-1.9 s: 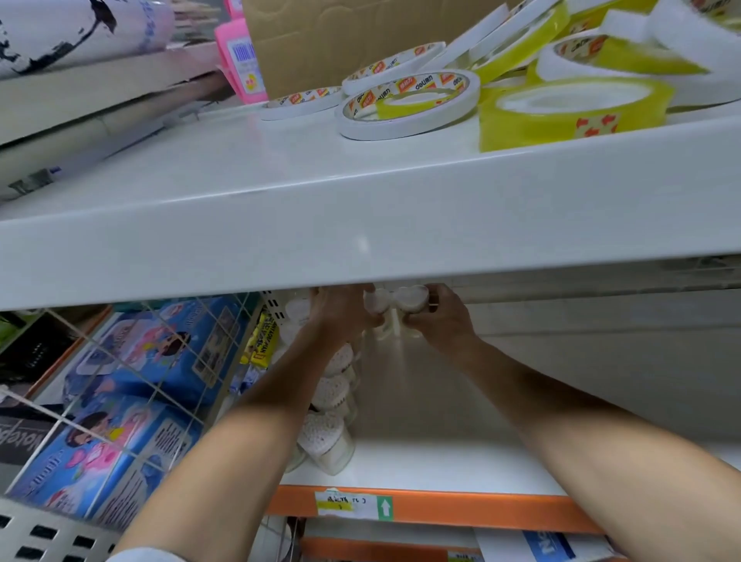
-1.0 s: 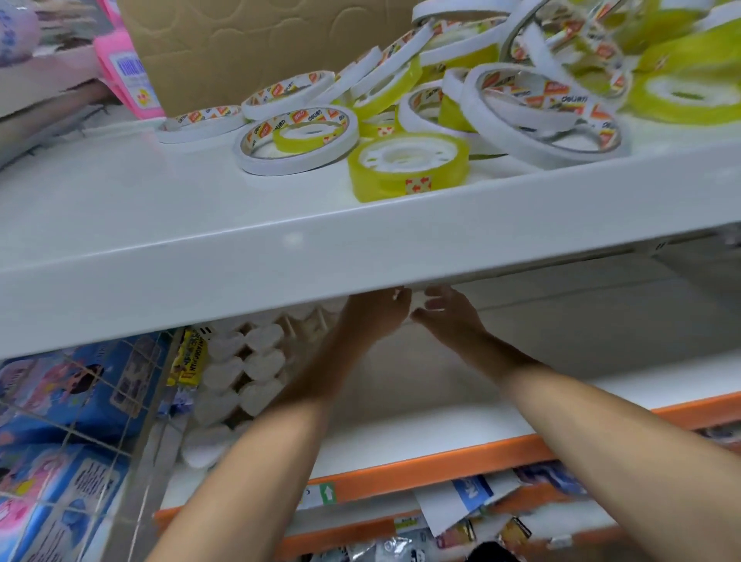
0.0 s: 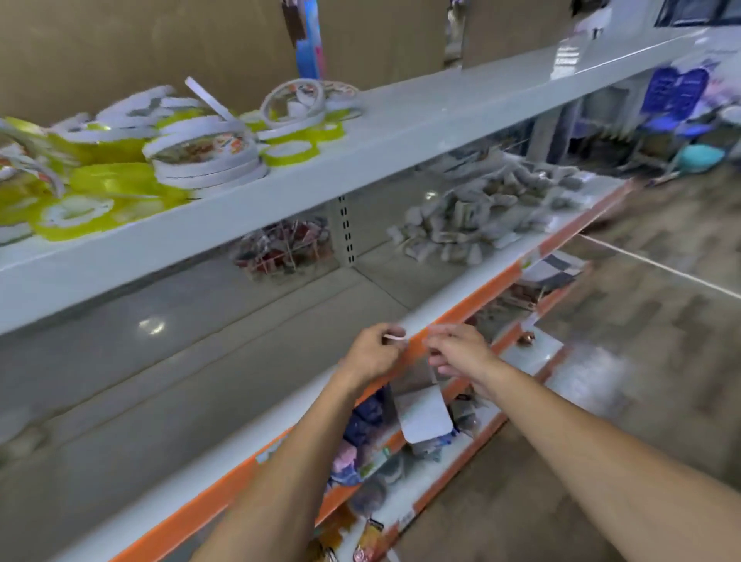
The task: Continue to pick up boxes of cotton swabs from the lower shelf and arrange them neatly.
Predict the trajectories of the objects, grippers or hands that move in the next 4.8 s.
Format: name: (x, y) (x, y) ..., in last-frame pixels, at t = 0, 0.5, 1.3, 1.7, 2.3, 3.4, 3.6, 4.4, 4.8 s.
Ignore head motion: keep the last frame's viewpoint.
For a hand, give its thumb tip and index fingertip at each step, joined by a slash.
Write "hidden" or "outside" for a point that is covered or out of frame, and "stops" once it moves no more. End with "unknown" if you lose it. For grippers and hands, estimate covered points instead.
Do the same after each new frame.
heart-shaped cotton swab box: hidden hidden hidden hidden hidden (550, 150) (551, 147) (546, 165) (558, 167)
heart-shaped cotton swab box: hidden hidden hidden hidden hidden (554, 167) (558, 170) (568, 166) (572, 165)
left hand: (403, 344)/(403, 337) (502, 303)/(506, 299) (542, 213)/(540, 210) (549, 189)/(544, 186) (561, 168)/(552, 166) (568, 148)/(539, 147) (566, 147)/(544, 144) (553, 152)/(540, 163) (563, 162)/(550, 167)
right hand: (424, 340)/(425, 332) (529, 306)/(530, 300) (564, 223)/(563, 219) (572, 198)/(571, 194) (581, 176)/(579, 173) (558, 169)/(557, 176) (565, 158)/(559, 166) (567, 154)/(560, 163) (574, 159)/(560, 168)

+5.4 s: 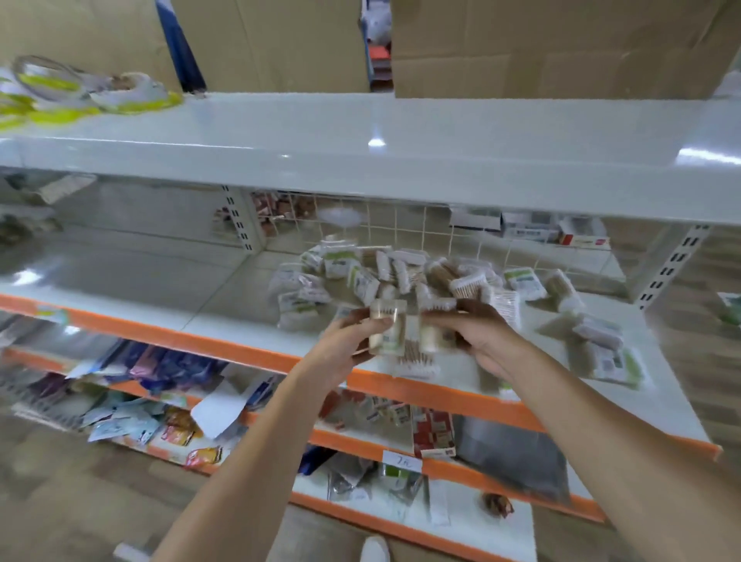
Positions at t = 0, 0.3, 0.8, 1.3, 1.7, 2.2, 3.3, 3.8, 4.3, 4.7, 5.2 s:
heart-shaped cotton swab box: (388, 327) (313, 320) (183, 305) (37, 324) outside outside outside outside outside stops
heart-shaped cotton swab box: (437, 326) (357, 315) (216, 299) (80, 308) (5, 305) outside outside outside outside outside outside
left hand: (392, 320)/(384, 314) (319, 314)/(314, 308) (193, 302)/(191, 296) (54, 322)/(49, 318) outside outside outside outside (2, 227)/(12, 212) stops
right hand: (419, 317)/(429, 309) (345, 309)/(353, 302) (217, 300)/(230, 296) (88, 309)/(107, 304) (15, 308)/(36, 304) outside outside (3, 234)/(17, 231) (16, 238)/(34, 226) (19, 234)/(38, 222) (13, 229)/(35, 220)

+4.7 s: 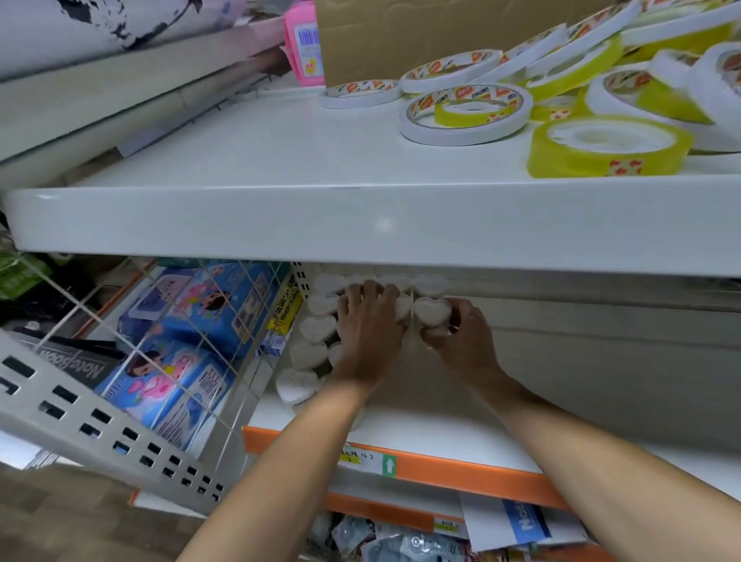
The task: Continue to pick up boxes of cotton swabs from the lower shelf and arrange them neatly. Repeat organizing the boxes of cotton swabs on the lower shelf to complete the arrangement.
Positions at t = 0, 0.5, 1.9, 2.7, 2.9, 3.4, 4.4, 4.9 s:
heart-shaped cotton swab box: (401, 309) (397, 309) (420, 329) hidden hidden hidden hidden hidden
heart-shaped cotton swab box: (433, 315) (427, 312) (457, 328) hidden hidden hidden hidden hidden
left hand: (398, 323)/(391, 296) (397, 317)/(390, 292) outside/(735, 462) outside outside outside outside outside
right hand: (423, 333)/(439, 306) (416, 326)/(441, 305) outside outside outside outside outside outside

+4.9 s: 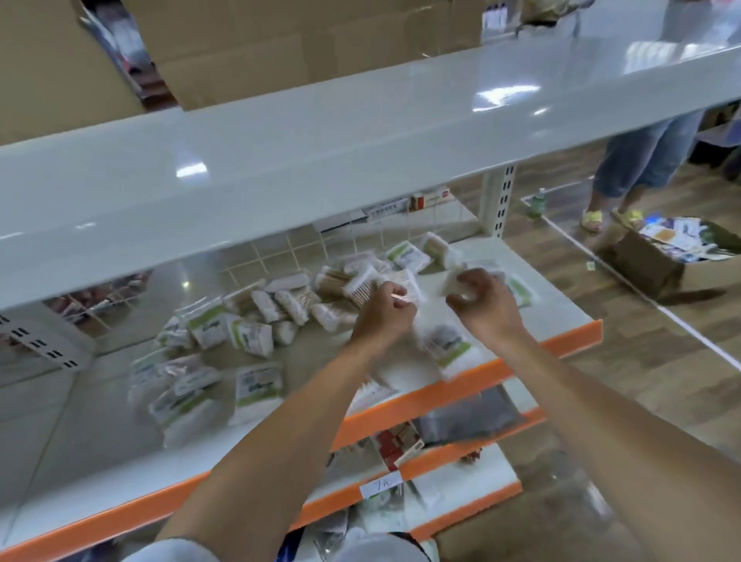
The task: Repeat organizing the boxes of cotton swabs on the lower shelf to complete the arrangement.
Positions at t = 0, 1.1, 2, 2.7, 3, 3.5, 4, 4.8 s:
heart-shaped cotton swab box: hidden hidden (388, 254) (367, 279) (355, 281) (305, 308) (254, 361) outside
heart-shaped cotton swab box: (441, 250) (438, 249) (434, 242) (407, 274) (400, 277) (351, 292) (298, 333) (77, 507)
left hand: (413, 304)/(407, 292) (389, 266)/(384, 254) (388, 233)/(384, 249) (375, 264)/(384, 271) (352, 269)/(366, 278) (307, 286)/(307, 284) (252, 346)/(231, 355) outside
right hand: (449, 299)/(457, 281) (432, 261)/(440, 240) (446, 235)/(435, 253) (401, 264)/(393, 275) (389, 268)/(384, 279) (346, 289)/(351, 288) (292, 337)/(302, 334) (61, 514)/(63, 495)

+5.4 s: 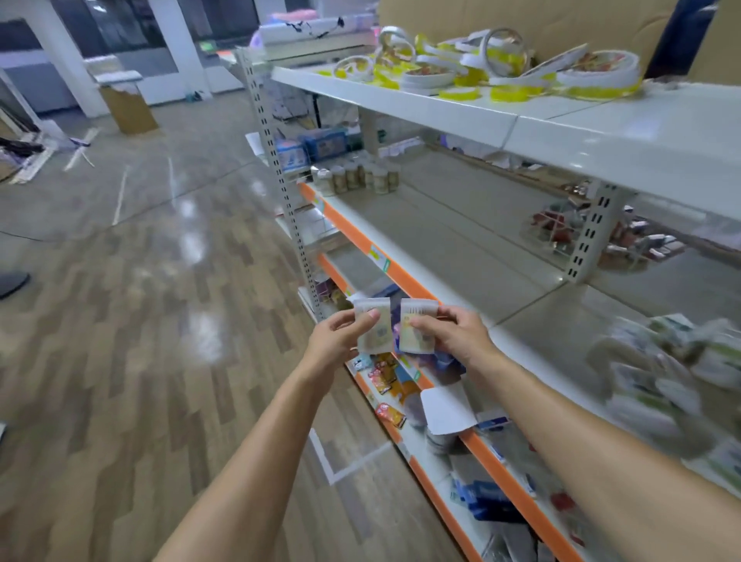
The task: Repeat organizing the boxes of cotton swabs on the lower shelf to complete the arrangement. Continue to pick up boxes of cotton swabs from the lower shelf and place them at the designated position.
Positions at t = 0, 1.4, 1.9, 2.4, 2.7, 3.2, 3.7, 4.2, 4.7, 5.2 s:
heart-shaped cotton swab box: (373, 326) (319, 206) (335, 187) (358, 180) (366, 180) stops
heart-shaped cotton swab box: (418, 326) (332, 195) (346, 186) (359, 179) (364, 178) stops
left hand: (378, 313)/(375, 314) (312, 190)/(311, 197) (328, 178)/(330, 168) (345, 173)/(351, 164) (353, 175)/(358, 166) (355, 174)/(361, 165) (352, 167)/(362, 162) (348, 177)/(360, 174) (370, 204)/(381, 205) (401, 242)/(415, 244)
right hand: (411, 322)/(417, 315) (331, 195)/(339, 194) (346, 187)/(353, 188) (361, 184)/(366, 180) (362, 189)/(373, 180) (363, 190)/(374, 181) (365, 190)/(377, 184) (376, 201)/(389, 199) (391, 220)/(394, 213) (413, 266)/(418, 260)

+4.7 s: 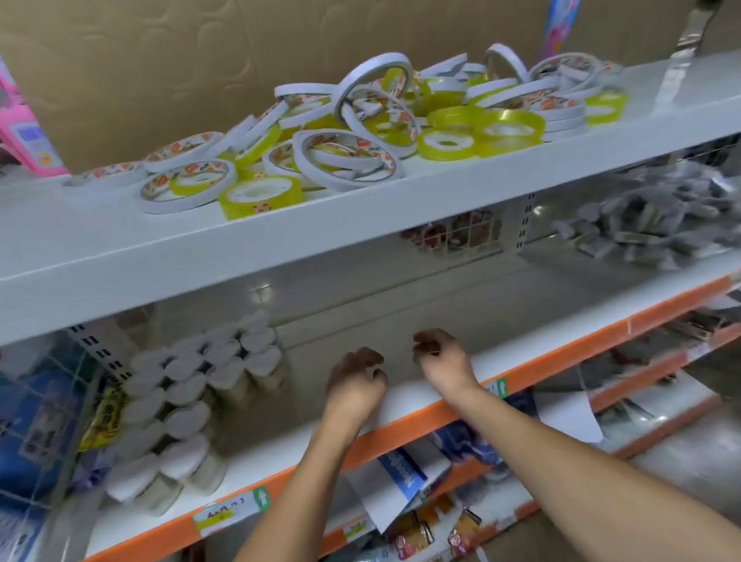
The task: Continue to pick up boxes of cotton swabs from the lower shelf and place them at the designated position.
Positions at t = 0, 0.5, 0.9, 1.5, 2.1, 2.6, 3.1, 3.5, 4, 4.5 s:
left hand: (375, 372)/(381, 357) (505, 342)/(504, 329) (642, 321)/(638, 313) (730, 274)/(728, 271) outside outside outside/(739, 212) (703, 222)/(687, 214) (671, 225)/(656, 209) (685, 224)/(667, 208)
right hand: (418, 352)/(413, 341) (559, 338)/(550, 329) (671, 334)/(664, 322) outside/(739, 287) outside outside outside (733, 211)/(727, 206) (703, 202)/(692, 197) (654, 193)/(639, 180)

